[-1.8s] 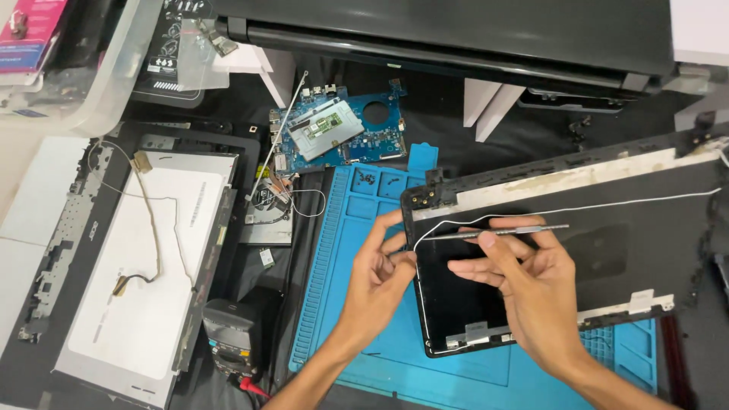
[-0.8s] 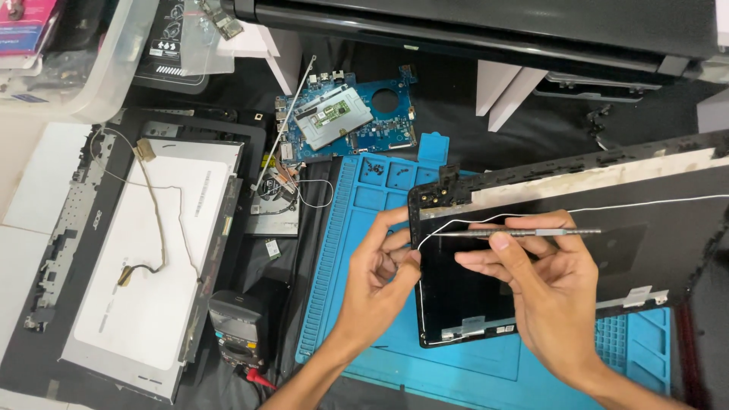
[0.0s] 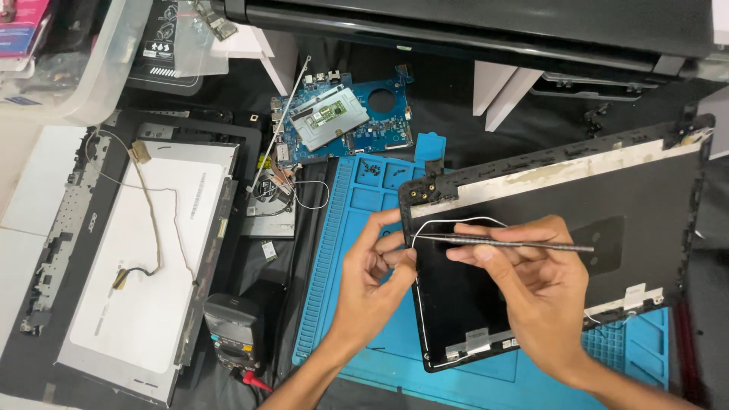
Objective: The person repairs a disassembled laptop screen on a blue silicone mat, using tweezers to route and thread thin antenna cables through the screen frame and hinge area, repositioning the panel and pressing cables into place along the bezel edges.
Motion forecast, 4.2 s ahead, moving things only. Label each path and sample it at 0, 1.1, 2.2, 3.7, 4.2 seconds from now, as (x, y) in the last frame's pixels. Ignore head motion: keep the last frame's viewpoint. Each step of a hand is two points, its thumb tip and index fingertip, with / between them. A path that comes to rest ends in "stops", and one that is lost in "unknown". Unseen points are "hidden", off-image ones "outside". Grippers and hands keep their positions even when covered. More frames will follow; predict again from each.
metal tweezers: (507, 243) (510, 252) (511, 277) (496, 293) (494, 289)
thin white antenna cable: (490, 220) (477, 217) (467, 221) (478, 246) (480, 241)
left hand: (412, 263)/(413, 213) (410, 246)/(412, 228) (406, 250)/(408, 229) (398, 242)/(406, 225) (398, 242)/(406, 235)
right hand: (490, 250)/(499, 232) (487, 259)/(501, 243) (478, 265)/(491, 258) (471, 283)/(481, 280) (469, 280)/(480, 274)

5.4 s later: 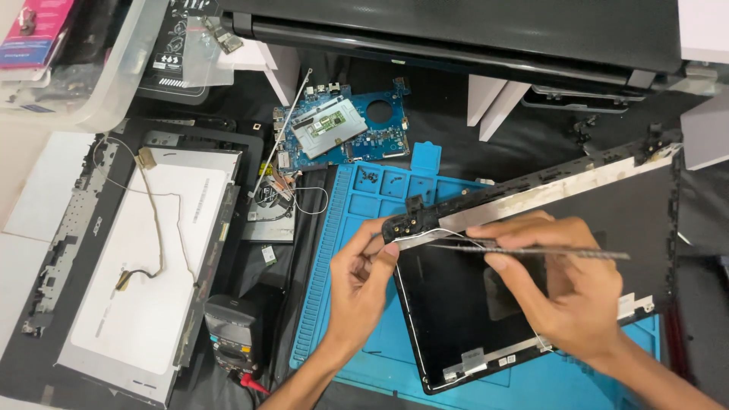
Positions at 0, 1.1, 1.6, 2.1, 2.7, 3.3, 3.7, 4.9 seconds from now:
metal tweezers: (530, 251) (457, 318) (524, 259) (466, 259) (446, 213) (439, 283) (440, 315) (459, 297)
thin white antenna cable: (467, 238) (455, 268) (490, 262) (431, 246) (416, 223) (452, 224) (466, 227) (425, 245)
right hand: (494, 262)/(513, 240) (455, 315)/(449, 309) (527, 256)/(513, 256) (458, 263)/(446, 240) (470, 227)/(449, 206) (447, 272)/(425, 247) (453, 282)/(423, 258) (463, 251)/(443, 237)

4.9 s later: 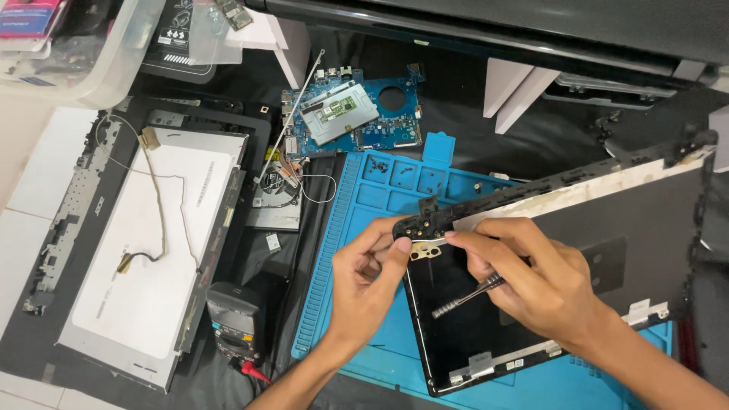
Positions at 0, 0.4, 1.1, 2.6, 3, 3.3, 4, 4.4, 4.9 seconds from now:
black laptop screen back cover: (556, 264) (559, 266) (562, 267) (549, 266) (547, 271) (549, 273) (543, 271) (535, 282) (519, 267)
metal tweezers: (473, 294) (471, 292) (466, 271) (457, 274) (466, 262) (468, 253) (510, 218) (568, 210) outside
thin white antenna cable: (439, 239) (439, 243) (466, 241) (454, 241) (454, 238) (456, 238) (466, 217) (481, 182) (471, 169)
left hand: (408, 243)/(419, 228) (411, 251)/(418, 233) (414, 254)/(416, 242) (421, 254)/(406, 248) (421, 254)/(408, 244) (422, 257)/(415, 242) (421, 249)/(410, 240) (412, 230)/(408, 222) (393, 212)/(393, 202)
right hand: (478, 247)/(459, 232) (472, 247)/(456, 232) (449, 246)/(449, 223) (442, 255)/(449, 229) (452, 255)/(457, 234) (449, 257)/(449, 234) (493, 230)/(483, 200) (559, 216)/(549, 176) (727, 240)/(726, 229)

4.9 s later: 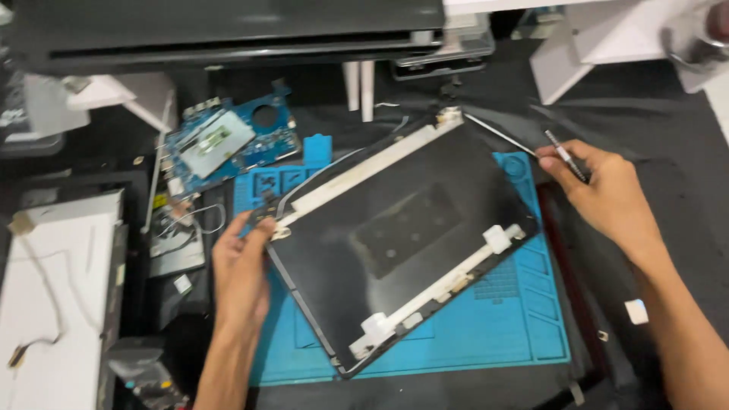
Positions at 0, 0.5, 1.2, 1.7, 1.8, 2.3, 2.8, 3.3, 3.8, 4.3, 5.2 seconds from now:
black laptop screen back cover: (401, 237) (437, 211) (511, 309) (497, 326) (494, 330) (509, 298) (480, 334) (458, 340) (458, 331) (459, 334) (468, 332)
metal tweezers: (567, 157) (614, 193) (575, 160) (474, 168) (472, 171) (510, 140) (437, 202) (431, 188) (441, 208) (486, 181) (445, 242)
thin white antenna cable: (333, 163) (337, 160) (409, 341) (387, 342) (383, 342) (357, 344) hidden hidden hidden hidden hidden
left hand: (271, 223)/(270, 213) (292, 224)/(288, 215) (361, 234)/(364, 200) (395, 186)/(406, 151) (402, 205)/(392, 144) (260, 230)/(265, 251) (404, 242)/(390, 200) (378, 261)/(370, 236) (376, 251)/(367, 253) (384, 254)/(375, 253) (398, 267)/(389, 258)
right hand: (553, 162)/(553, 152) (587, 202)/(570, 194) (550, 181)/(555, 181) (454, 205)/(454, 205) (451, 207)/(451, 206) (485, 175)/(507, 183) (429, 240)/(414, 220) (428, 213)/(420, 188) (428, 222)/(430, 206) (477, 200)/(473, 189) (433, 274)/(418, 261)

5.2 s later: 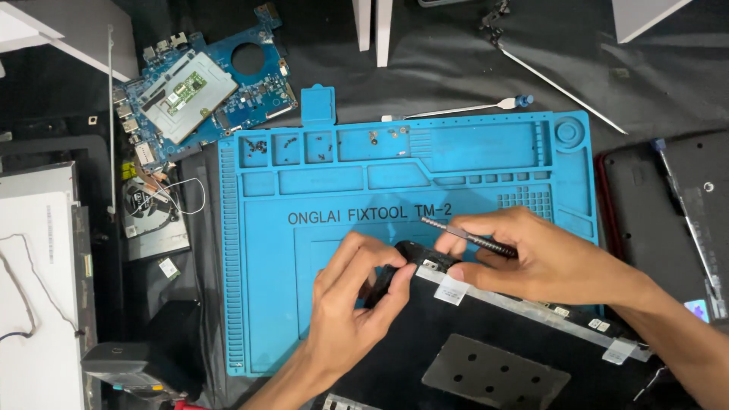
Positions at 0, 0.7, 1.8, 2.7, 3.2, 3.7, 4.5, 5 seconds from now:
black laptop screen back cover: (496, 359) (499, 368) (459, 330) (497, 322) (490, 322) (460, 315) (452, 338) (461, 342)
metal tweezers: (469, 237) (468, 227) (655, 62) (666, 169) (635, 167) (664, 153) hidden hidden
thin white antenna cable: hidden hidden (529, 404) (556, 404) (552, 408) (527, 398) outside outside
left hand: (409, 270)/(399, 261) (393, 258)/(381, 249) (264, 234)/(239, 242) (263, 223)/(235, 232) (257, 217)/(228, 230) (257, 228)/(229, 234) (282, 239)/(261, 240) (283, 236)/(261, 238)
right hand: (452, 277)/(434, 256) (450, 261)/(420, 245) (651, 93)/(550, 120) (621, 227)/(608, 199) (593, 222)/(591, 209) (632, 207)/(600, 189) outside unknown

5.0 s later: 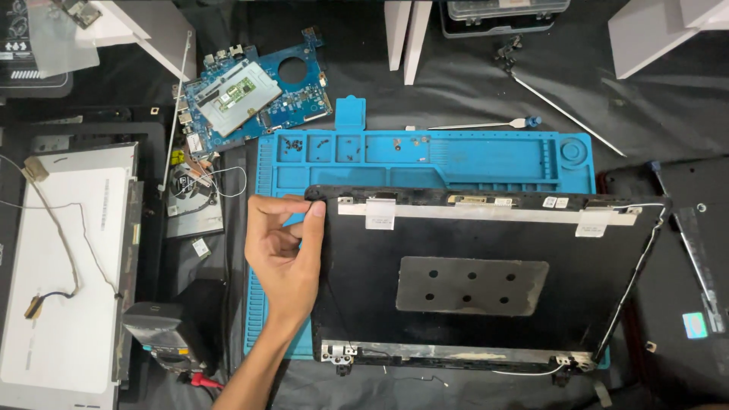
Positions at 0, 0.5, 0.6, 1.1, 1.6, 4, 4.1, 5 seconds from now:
black laptop screen back cover: (473, 281) (468, 286) (470, 289) (454, 292) (454, 293) (374, 300) stops
metal tweezers: hidden hidden hidden (380, 193) (371, 181) hidden hidden (271, 230)
thin white antenna cable: (530, 372) (519, 379) (515, 384) (500, 385) hidden hidden hidden hidden
display cable with gold connectors: (66, 237) (66, 237) (66, 237) (66, 237) (66, 237) (66, 237) (66, 237) outside
left hand: (319, 209)/(301, 208) (319, 213)/(304, 208) (322, 214)/(306, 208) (323, 219)/(309, 213) (331, 224)/(313, 217) (205, 318)/(189, 282) (132, 317)/(119, 288) outside

